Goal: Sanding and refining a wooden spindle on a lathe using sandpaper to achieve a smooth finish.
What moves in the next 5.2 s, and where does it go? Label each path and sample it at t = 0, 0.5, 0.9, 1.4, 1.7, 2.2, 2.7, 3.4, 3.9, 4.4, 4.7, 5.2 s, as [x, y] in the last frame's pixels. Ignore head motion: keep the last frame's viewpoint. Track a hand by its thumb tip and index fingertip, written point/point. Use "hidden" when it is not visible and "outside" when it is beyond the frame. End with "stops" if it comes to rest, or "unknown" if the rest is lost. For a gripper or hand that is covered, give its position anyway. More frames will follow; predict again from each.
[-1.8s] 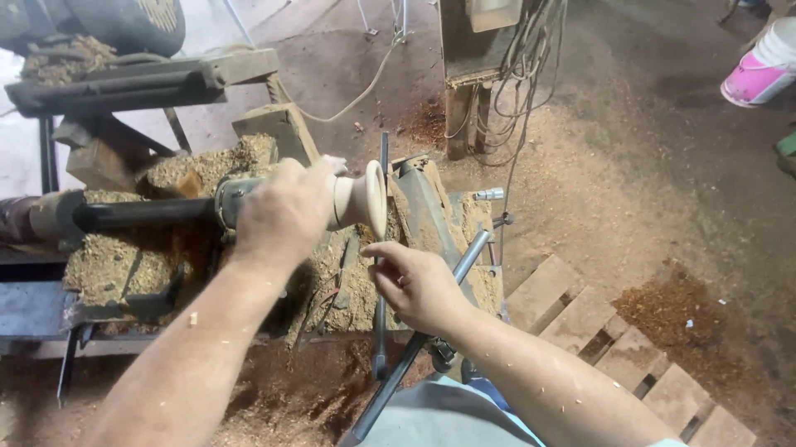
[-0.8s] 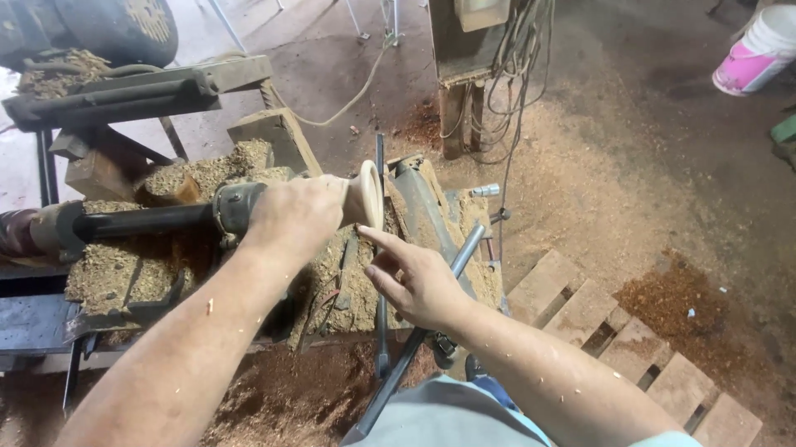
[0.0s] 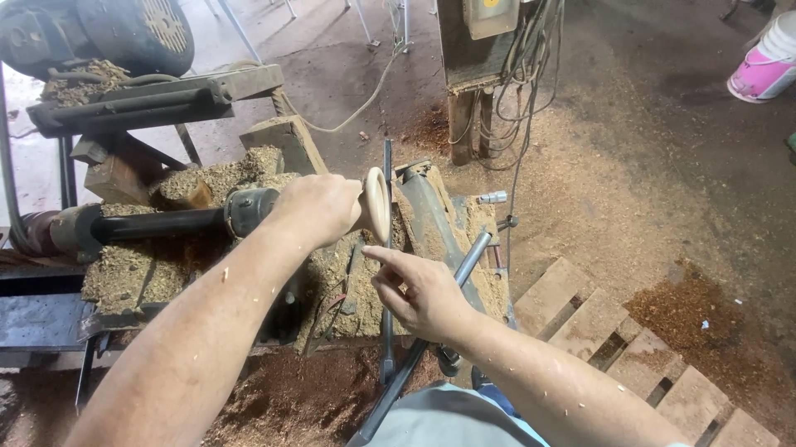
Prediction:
folded piece of sandpaper: [356, 187] [360, 186] [351, 186] [353, 182] [354, 183] [321, 183] [362, 246] [536, 274] [595, 347] [566, 330] [574, 285] [488, 203]
left hand: [352, 201]/[344, 212] [357, 199]/[353, 208] [336, 194]/[336, 202] [325, 199]/[325, 202] [331, 204]/[331, 203] [302, 201]/[304, 205] [346, 257]/[366, 250] [486, 308]/[468, 287] [487, 307]/[453, 285] [462, 301]/[460, 303] [463, 279]/[449, 279] [465, 245]/[433, 228]
right hand: [381, 280]/[365, 245] [379, 278]/[361, 247] [383, 278]/[366, 249] [389, 277]/[374, 252] [387, 278]/[373, 257] [392, 276]/[374, 254] [369, 269]/[368, 262] [541, 276]/[531, 269] [590, 332]/[579, 335] [580, 328]/[581, 322] [576, 267]/[569, 267] [497, 193]/[489, 202]

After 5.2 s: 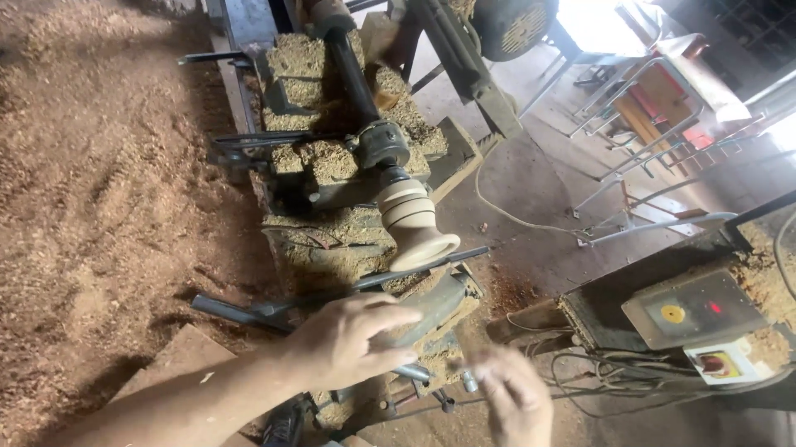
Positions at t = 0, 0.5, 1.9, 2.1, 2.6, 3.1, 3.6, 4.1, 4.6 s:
folded piece of sandpaper: [460, 366] [436, 199] [420, 198] [419, 196] [421, 198] [422, 195] [428, 201] [428, 209] [430, 218]
left hand: [409, 354]/[417, 314] [421, 203]/[429, 201] [395, 207]/[406, 207] [396, 210]/[407, 208] [395, 208]/[405, 206] [397, 208]/[408, 206] [406, 215]/[413, 217] [408, 212]/[411, 217] [404, 224]/[408, 233]
right hand: [474, 373]/[461, 368] [441, 199]/[440, 199] [431, 203]/[423, 200] [432, 201]/[425, 199] [434, 198]/[424, 196] [437, 198]/[421, 195] [441, 211]/[434, 206] [427, 201]/[440, 204] [433, 210]/[441, 214]

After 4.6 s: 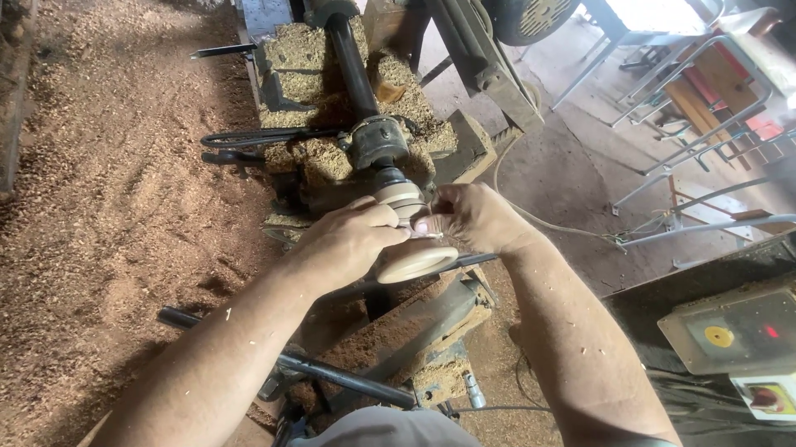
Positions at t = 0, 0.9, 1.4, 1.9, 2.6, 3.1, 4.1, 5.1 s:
folded piece of sandpaper: [417, 231] [410, 209] [414, 233] [408, 211] [379, 193] [384, 195] [390, 191] [376, 179]
left hand: [387, 237]/[391, 247] [380, 213]/[392, 215] [386, 236]/[396, 245] [384, 214]/[394, 213] [375, 200]/[378, 189] [372, 199]/[375, 191] [370, 195]/[376, 189] [361, 188]/[368, 187]
right hand: [419, 223]/[428, 227] [422, 196]/[423, 200] [411, 228]/[422, 229] [433, 200]/[430, 200] [391, 193]/[391, 180] [396, 191]/[397, 188] [398, 187]/[402, 177] [387, 182]/[383, 157]

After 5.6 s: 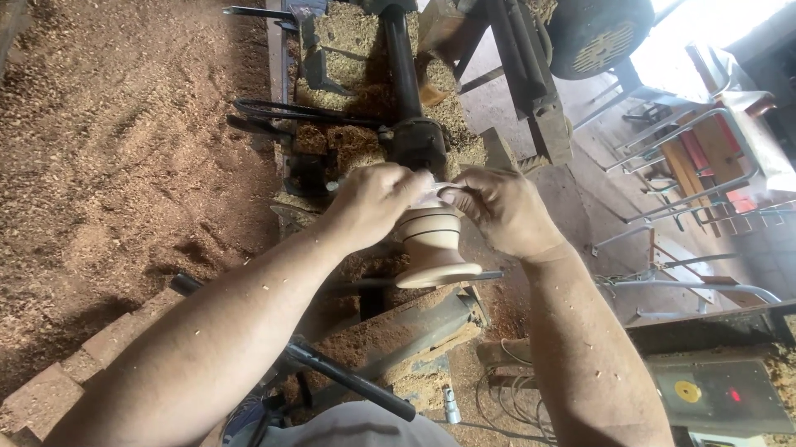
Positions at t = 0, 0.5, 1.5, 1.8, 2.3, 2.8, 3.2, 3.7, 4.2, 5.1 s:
folded piece of sandpaper: [437, 192] [425, 197] [433, 162] [423, 155] [423, 198] [419, 196] [422, 197] [424, 198] [422, 188] [417, 189]
left hand: [422, 180]/[419, 194] [411, 206]/[412, 196] [404, 165]/[393, 156] [416, 170]/[421, 174] [412, 195]/[420, 193] [407, 201]/[410, 194] [408, 202]/[411, 198] [409, 201]/[412, 200] [406, 188]/[412, 176] [401, 195]/[402, 189]
right hand: [444, 196]/[442, 195] [439, 194]/[444, 195] [456, 176]/[472, 177] [418, 198]/[429, 185] [439, 196]/[444, 187] [435, 197]/[442, 192] [433, 197]/[442, 189] [434, 202]/[440, 197] [436, 186]/[444, 199] [431, 187]/[441, 192]

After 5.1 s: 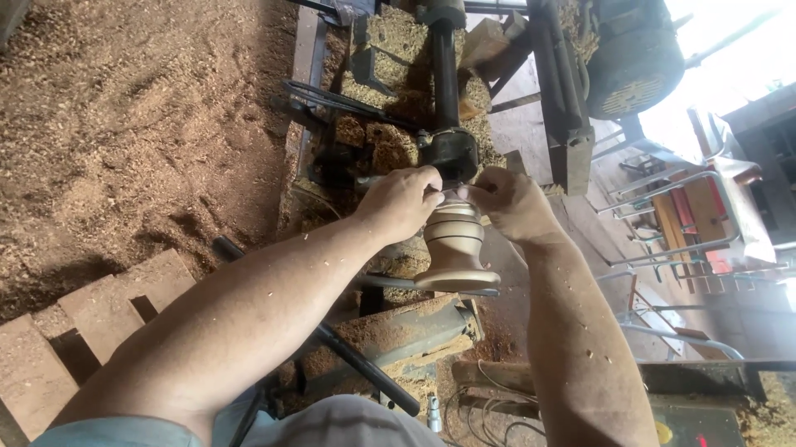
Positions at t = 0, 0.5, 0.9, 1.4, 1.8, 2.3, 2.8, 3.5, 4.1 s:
folded piece of sandpaper: [453, 194] [464, 200] [460, 202] [469, 219] [471, 226] [474, 237] [478, 239] [482, 222] [486, 245]
left hand: [439, 196]/[439, 191] [446, 203]/[448, 194] [442, 204]/[437, 204] [447, 217]/[442, 237] [449, 231]/[445, 240] [454, 247]/[457, 253] [459, 241]/[458, 248] [453, 225]/[463, 228] [458, 243]/[464, 255]
right hand: [466, 195]/[472, 201] [471, 208]/[482, 200] [466, 208]/[475, 203] [481, 227]/[472, 221] [479, 229]/[474, 222] [480, 249]/[472, 244] [488, 245]/[480, 240] [492, 228]/[487, 228] [507, 251]/[495, 253]

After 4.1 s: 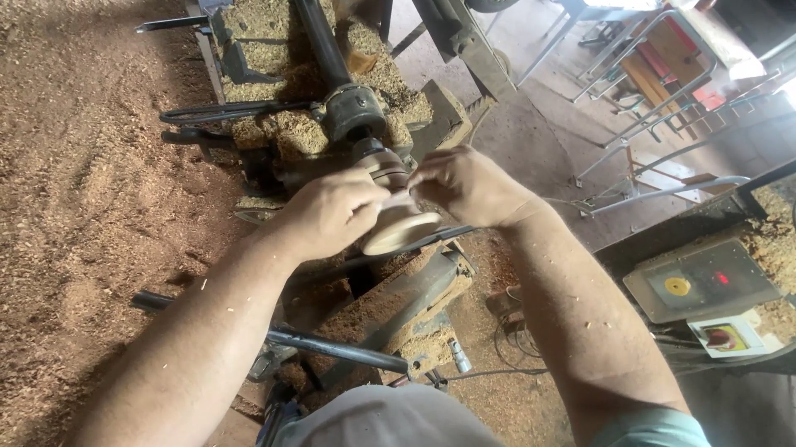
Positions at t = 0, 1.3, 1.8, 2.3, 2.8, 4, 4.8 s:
folded piece of sandpaper: [398, 192] [391, 184] [402, 199] [388, 175] [401, 201] [405, 200] [392, 186]
left hand: [371, 202]/[386, 210] [376, 176]/[382, 172] [386, 195]/[394, 196] [367, 174]/[380, 173] [381, 199]/[393, 203] [378, 209]/[388, 210] [364, 187]/[380, 187]
right hand: [417, 190]/[409, 196] [404, 177]/[411, 180] [401, 193]/[418, 192] [399, 166]/[411, 171] [405, 190]/[415, 197] [407, 200]/[418, 195] [403, 176]/[411, 181]

